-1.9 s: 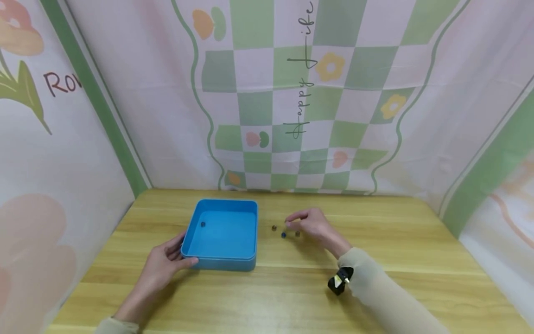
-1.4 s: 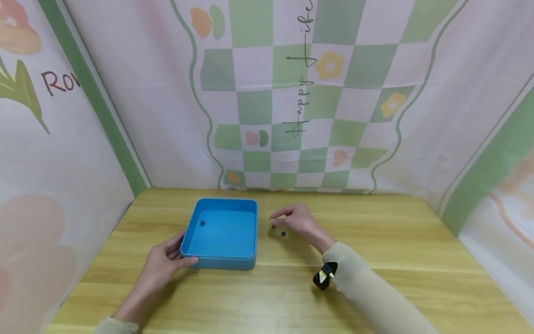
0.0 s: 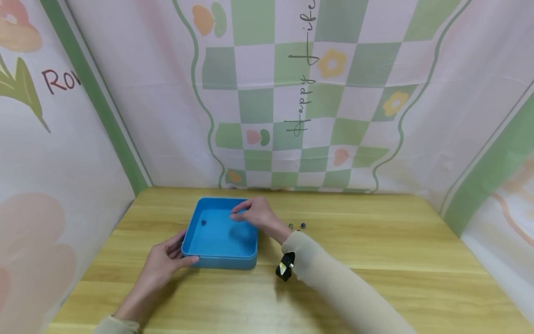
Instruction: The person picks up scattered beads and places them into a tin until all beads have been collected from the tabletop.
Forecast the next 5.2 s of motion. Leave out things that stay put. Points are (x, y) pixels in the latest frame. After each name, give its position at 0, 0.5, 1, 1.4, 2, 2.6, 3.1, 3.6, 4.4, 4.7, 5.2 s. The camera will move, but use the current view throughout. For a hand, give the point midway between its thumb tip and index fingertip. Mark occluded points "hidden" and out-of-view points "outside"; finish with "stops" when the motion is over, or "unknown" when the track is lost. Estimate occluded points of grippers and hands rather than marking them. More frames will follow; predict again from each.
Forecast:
yellow-green glass bead: (232, 215) (223, 216) (219, 218) (219, 220) (219, 226) stops
right hand: (242, 215) (234, 215) (230, 218) (229, 218) (229, 218) (251, 211) (279, 211) (303, 215) (316, 224) stops

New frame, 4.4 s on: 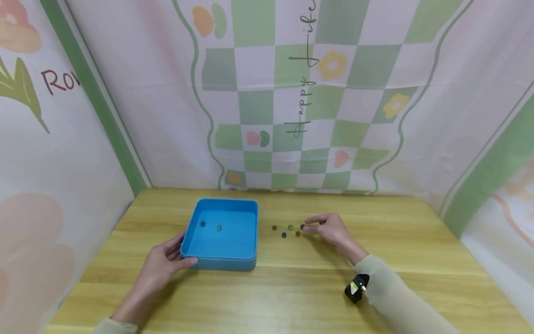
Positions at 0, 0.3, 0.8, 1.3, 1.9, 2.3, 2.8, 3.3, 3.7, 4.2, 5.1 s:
dark blue glass bead: (302, 226) (302, 226) (302, 227) (302, 226) (302, 226) (300, 223) (293, 220) (285, 218) (276, 216) (259, 213) (237, 214)
right hand: (315, 226) (314, 226) (313, 227) (313, 227) (314, 227) (312, 225) (306, 221) (297, 218) (288, 216) (271, 213) (249, 214)

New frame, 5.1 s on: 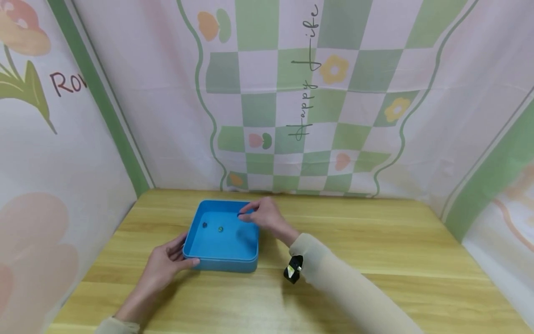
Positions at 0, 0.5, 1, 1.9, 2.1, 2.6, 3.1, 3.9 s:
dark blue glass bead: (239, 214) (232, 215) (227, 215) (224, 233) stops
right hand: (251, 215) (244, 215) (240, 215) (239, 215) (239, 214) (260, 209) (291, 214) (309, 231)

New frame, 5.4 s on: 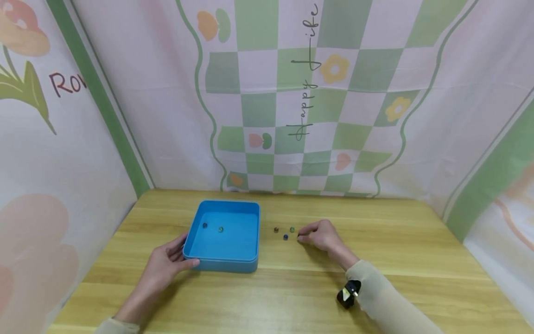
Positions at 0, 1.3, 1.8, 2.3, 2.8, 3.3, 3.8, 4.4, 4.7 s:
brown glass bead: (299, 236) (294, 232) (288, 226) (277, 221) (267, 219) (251, 215) (236, 213) (226, 210) (223, 210)
right hand: (310, 237) (305, 232) (299, 227) (289, 222) (279, 218) (261, 216) (247, 213) (238, 211) (235, 211)

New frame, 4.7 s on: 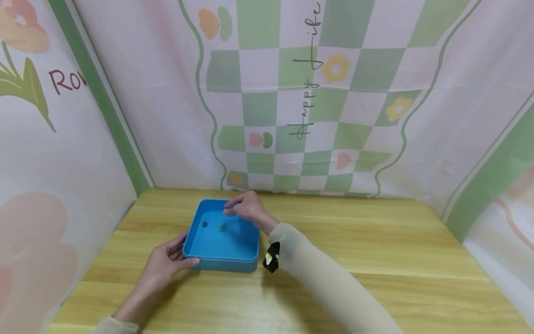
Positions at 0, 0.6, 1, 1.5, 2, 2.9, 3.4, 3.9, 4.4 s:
brown glass bead: (224, 210) (222, 210) (221, 212) (220, 213) (215, 230) stops
right hand: (236, 210) (234, 211) (233, 212) (233, 213) (235, 212) (284, 210) (302, 220) (305, 226) (304, 229)

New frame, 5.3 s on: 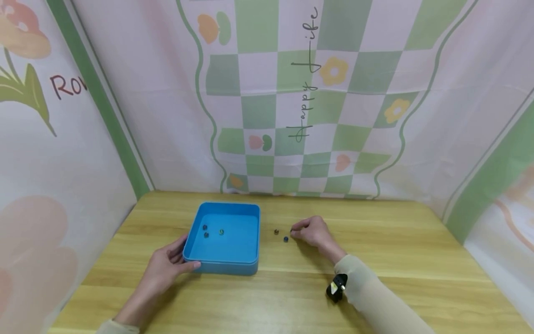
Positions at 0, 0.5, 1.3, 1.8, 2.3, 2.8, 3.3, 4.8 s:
green glass bead: (292, 231) (292, 231) (289, 227) (284, 225) (275, 222) (265, 219) (252, 218) (224, 217)
right hand: (303, 232) (303, 231) (300, 228) (296, 225) (286, 222) (276, 220) (262, 218) (235, 217)

